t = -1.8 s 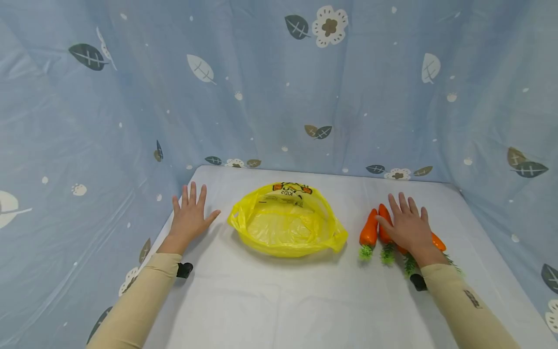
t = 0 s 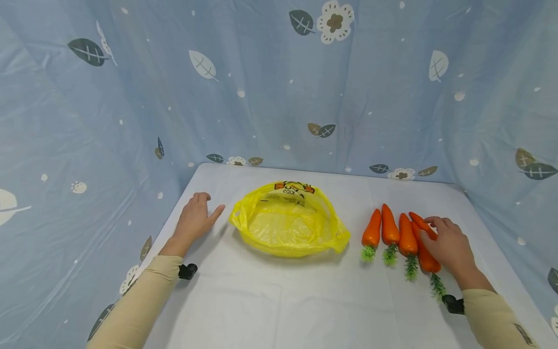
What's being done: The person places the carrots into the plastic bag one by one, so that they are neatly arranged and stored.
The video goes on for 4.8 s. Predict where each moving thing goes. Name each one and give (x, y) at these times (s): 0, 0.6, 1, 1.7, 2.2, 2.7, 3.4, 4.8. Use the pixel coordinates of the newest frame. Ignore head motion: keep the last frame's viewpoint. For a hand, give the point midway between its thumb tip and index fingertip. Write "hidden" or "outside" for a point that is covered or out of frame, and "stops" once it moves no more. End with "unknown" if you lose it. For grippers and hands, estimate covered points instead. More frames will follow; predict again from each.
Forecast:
left hand: (212, 204) (214, 205) (217, 206) (220, 207) (231, 203) (242, 203) (244, 211) (244, 213)
right hand: (426, 230) (435, 238) (435, 241) (437, 240) (437, 241) (438, 241) (438, 241) (443, 238)

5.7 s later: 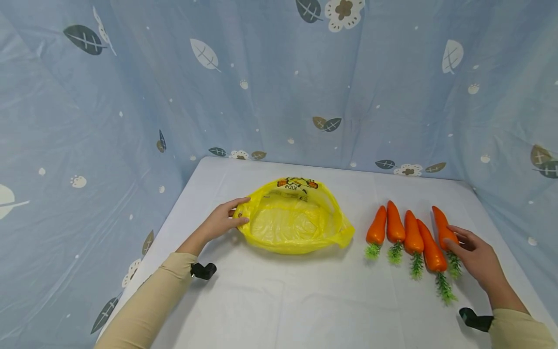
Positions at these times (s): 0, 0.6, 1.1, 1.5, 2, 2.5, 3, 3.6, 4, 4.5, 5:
orange carrot with green top: (444, 229) (440, 228) (437, 226) (434, 226) (429, 225) (423, 225) (417, 225) (410, 224) (402, 225) (398, 225) (392, 223)
right hand: (450, 235) (446, 233) (442, 233) (440, 231) (434, 229) (428, 231) (422, 232) (416, 230) (409, 231) (403, 231) (397, 229)

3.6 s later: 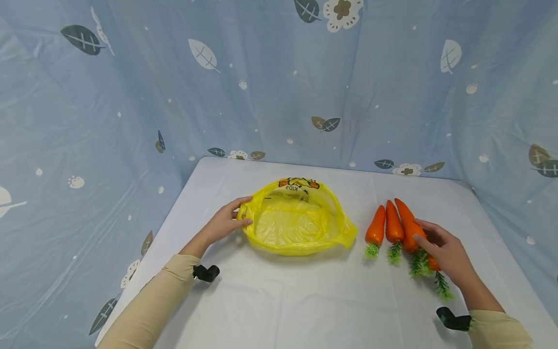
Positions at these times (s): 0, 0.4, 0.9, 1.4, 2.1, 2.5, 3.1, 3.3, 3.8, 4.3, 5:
orange carrot with green top: (410, 224) (402, 225) (398, 224) (391, 223) (384, 222) (381, 221) (377, 219) (374, 219) (369, 216) (365, 214) (359, 212)
right hand: (415, 230) (409, 231) (403, 231) (397, 229) (388, 227) (386, 227) (382, 226) (379, 225) (373, 222) (370, 221) (365, 220)

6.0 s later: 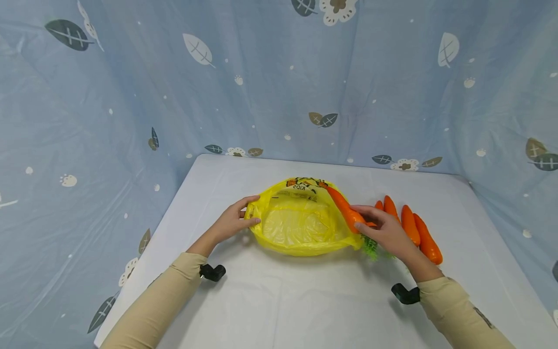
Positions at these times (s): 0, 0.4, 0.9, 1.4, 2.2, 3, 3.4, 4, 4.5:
orange carrot with green top: (348, 210) (344, 209) (339, 211) (333, 210) (327, 209) (322, 209) (319, 208) (316, 207) (314, 206)
right hand: (352, 217) (348, 216) (342, 216) (336, 215) (330, 213) (323, 213) (321, 211) (318, 209) (317, 208)

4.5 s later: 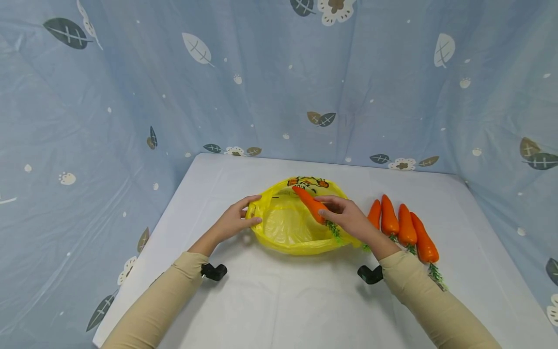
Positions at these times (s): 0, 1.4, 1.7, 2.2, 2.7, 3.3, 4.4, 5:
orange carrot with green top: (312, 205) (306, 205) (305, 204) (303, 204) (302, 202) (299, 205) (290, 208) (284, 211)
right hand: (316, 207) (307, 201) (306, 201) (305, 200) (302, 199) (297, 205) (287, 210) (280, 213)

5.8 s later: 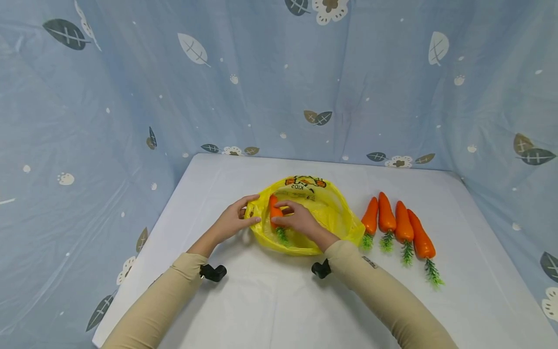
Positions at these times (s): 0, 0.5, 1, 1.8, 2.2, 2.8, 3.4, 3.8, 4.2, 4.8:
right hand: (271, 213) (266, 217) (264, 218) (263, 218) (262, 218) (264, 218) (269, 215) (273, 216) (278, 218) (286, 217)

